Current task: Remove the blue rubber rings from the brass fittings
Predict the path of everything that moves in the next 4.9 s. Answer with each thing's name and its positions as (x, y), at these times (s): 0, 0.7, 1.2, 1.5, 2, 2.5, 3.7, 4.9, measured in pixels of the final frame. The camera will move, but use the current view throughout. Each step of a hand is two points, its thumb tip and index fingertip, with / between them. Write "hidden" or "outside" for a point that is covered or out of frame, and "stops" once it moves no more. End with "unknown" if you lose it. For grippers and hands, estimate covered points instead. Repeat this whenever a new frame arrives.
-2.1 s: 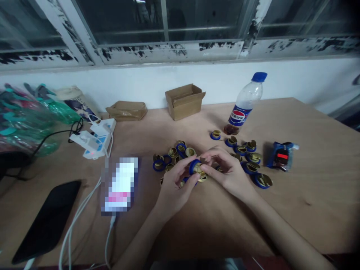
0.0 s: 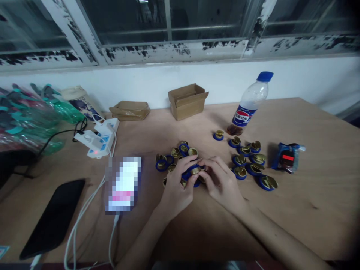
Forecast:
brass fitting: (195, 171) (194, 169) (196, 171) (197, 169) (198, 167) (199, 167) (194, 163) (195, 166)
blue rubber ring: (193, 169) (193, 167) (196, 169) (197, 166) (198, 166) (199, 166) (193, 160) (196, 169)
left hand: (198, 174)/(197, 158) (196, 172)/(196, 163) (198, 175)/(197, 164) (197, 172)/(193, 165) (196, 172)/(195, 165) (196, 171)/(196, 165) (193, 166)/(185, 160) (198, 172)/(195, 166)
right hand: (203, 171)/(198, 166) (202, 172)/(199, 166) (203, 173)/(203, 170) (204, 171)/(205, 169) (205, 171)/(206, 169) (204, 170)/(205, 168) (206, 169)/(210, 164) (205, 172)/(204, 169)

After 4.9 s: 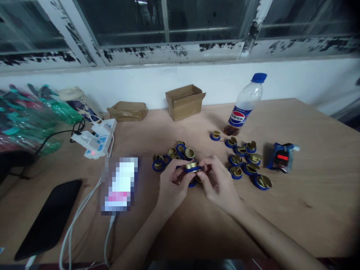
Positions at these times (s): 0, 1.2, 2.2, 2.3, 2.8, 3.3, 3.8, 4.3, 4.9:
brass fitting: (191, 166) (194, 167) (193, 166) (195, 164) (197, 173) (196, 172) (195, 172) (195, 166) (184, 161)
left hand: (194, 172)/(191, 166) (194, 174)/(189, 170) (194, 170)/(189, 168) (197, 172)/(191, 166) (200, 178)/(196, 165) (199, 177)/(195, 165) (199, 178)/(195, 165) (193, 167)/(195, 159) (193, 168)/(186, 152)
right hand: (201, 172)/(200, 169) (202, 174)/(201, 173) (200, 172)/(200, 171) (203, 169)/(202, 168) (203, 167)/(203, 167) (201, 166)/(202, 169) (201, 169)/(202, 170) (204, 166)/(204, 167) (209, 158)/(208, 156)

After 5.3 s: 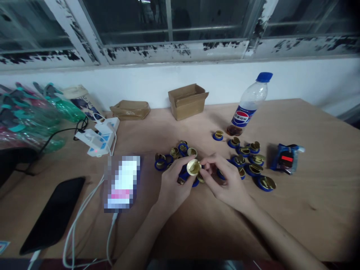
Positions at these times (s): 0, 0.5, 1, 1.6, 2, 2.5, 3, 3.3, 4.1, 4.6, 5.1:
brass fitting: (193, 167) (198, 172) (199, 171) (201, 174) (199, 173) (193, 165) (174, 160) hidden hidden (169, 158) (169, 158)
brass fitting: (222, 173) (222, 173) (222, 173) (222, 173) (222, 173) (222, 173) (222, 173) (222, 173) (225, 170) (198, 166) (202, 171)
blue rubber ring: (221, 175) (221, 175) (221, 175) (221, 175) (221, 175) (221, 175) (221, 175) (221, 175) (225, 174) (195, 165) (198, 165)
left hand: (194, 172)/(196, 160) (198, 176)/(201, 166) (197, 176)/(199, 163) (198, 179)/(205, 166) (197, 180)/(204, 167) (192, 171)/(192, 157) (180, 159)/(178, 155) (181, 161)/(176, 153) (188, 166)/(191, 161) (195, 171)/(198, 166) (197, 175)/(202, 166)
right hand: (204, 171)/(201, 167) (205, 167)/(207, 167) (207, 170)/(203, 171) (205, 179)/(214, 182) (203, 177)/(213, 183) (216, 158)/(219, 171) (217, 154)/(209, 151) (229, 149)/(223, 147) (222, 166)/(223, 170) (205, 174)/(202, 171) (207, 166)/(205, 162)

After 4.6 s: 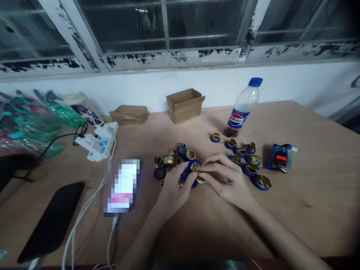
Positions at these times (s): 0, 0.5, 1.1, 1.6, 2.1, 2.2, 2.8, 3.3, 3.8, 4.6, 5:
brass fitting: (196, 167) (200, 172) (195, 170) (196, 171) (196, 174) (196, 175) (196, 180) (192, 173) (193, 174) (195, 175) (194, 177)
blue rubber ring: (193, 166) (196, 166) (193, 168) (193, 170) (192, 172) (192, 173) (193, 176) (190, 168) (190, 169) (193, 171) (193, 174)
left hand: (194, 172)/(197, 168) (196, 176)/(201, 167) (195, 175)/(197, 164) (200, 179)/(200, 165) (201, 182)/(199, 166) (200, 183)/(199, 168) (201, 184)/(201, 174) (197, 178)/(196, 166) (197, 175)/(196, 166) (199, 180)/(199, 166) (201, 182)/(202, 175)
right hand: (203, 174)/(200, 172) (205, 167)/(203, 163) (202, 175)/(200, 167) (202, 174)/(200, 168) (202, 173)/(197, 168) (202, 173)/(198, 168) (201, 175)/(202, 174) (202, 175)/(201, 168) (199, 176)/(200, 167) (201, 179)/(199, 167) (198, 182)/(196, 173)

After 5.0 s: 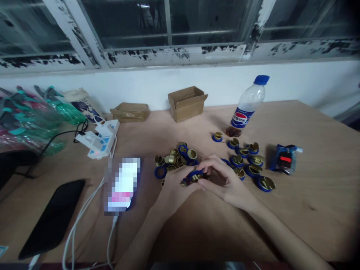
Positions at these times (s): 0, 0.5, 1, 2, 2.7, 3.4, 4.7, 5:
brass fitting: (196, 178) (194, 177) (191, 168) (196, 169) (198, 168) (197, 171) (195, 172) (193, 169)
blue rubber ring: (195, 174) (193, 175) (190, 164) (195, 166) (197, 164) (197, 167) (200, 176) (197, 177)
left hand: (202, 182)/(204, 174) (195, 181)/(200, 174) (195, 171)/(195, 159) (199, 174)/(199, 157) (197, 173)/(189, 165) (197, 171)/(191, 168) (198, 175)/(199, 162) (190, 167)/(190, 157)
right hand: (200, 182)/(198, 173) (199, 185)/(197, 175) (197, 178)/(201, 169) (197, 177)/(205, 172) (198, 174)/(206, 168) (203, 172)/(207, 174) (207, 177)/(201, 171) (207, 179)/(200, 173)

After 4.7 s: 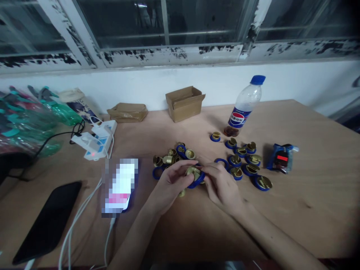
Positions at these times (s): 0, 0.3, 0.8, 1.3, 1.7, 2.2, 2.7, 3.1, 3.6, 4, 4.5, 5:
brass fitting: (193, 173) (191, 170) (182, 164) (192, 173) (193, 175) (196, 178) (198, 180) (192, 172) (184, 165) (188, 173) (185, 174) hidden
blue rubber ring: (197, 177) (195, 178) (201, 168) hidden hidden hidden hidden hidden hidden hidden hidden hidden
brass fitting with blue ring: (235, 160) (235, 160) (235, 160) (235, 160) (235, 160) (235, 160) (235, 160) (235, 160) (235, 160) (234, 160) (209, 156) (196, 170)
left hand: (195, 176)/(196, 162) (187, 168)/(187, 158) (191, 171)/(180, 156) (193, 176)/(197, 167) (191, 179)/(199, 169) (192, 184)/(201, 169) (195, 187)/(203, 175) (191, 175)/(194, 164) (189, 170)/(184, 158) (194, 175)/(193, 163) (192, 172)/(193, 165) (200, 179)/(200, 166)
right hand: (205, 178)/(198, 172) (205, 179)/(197, 173) (206, 166)/(204, 162) (200, 178)/(194, 177) (200, 182)/(199, 185) (202, 186)/(205, 187) (203, 187)/(207, 186) (206, 169)/(212, 176) (212, 158)/(207, 158) (237, 152)/(239, 153) (217, 158)/(215, 162) (201, 174)/(204, 168)

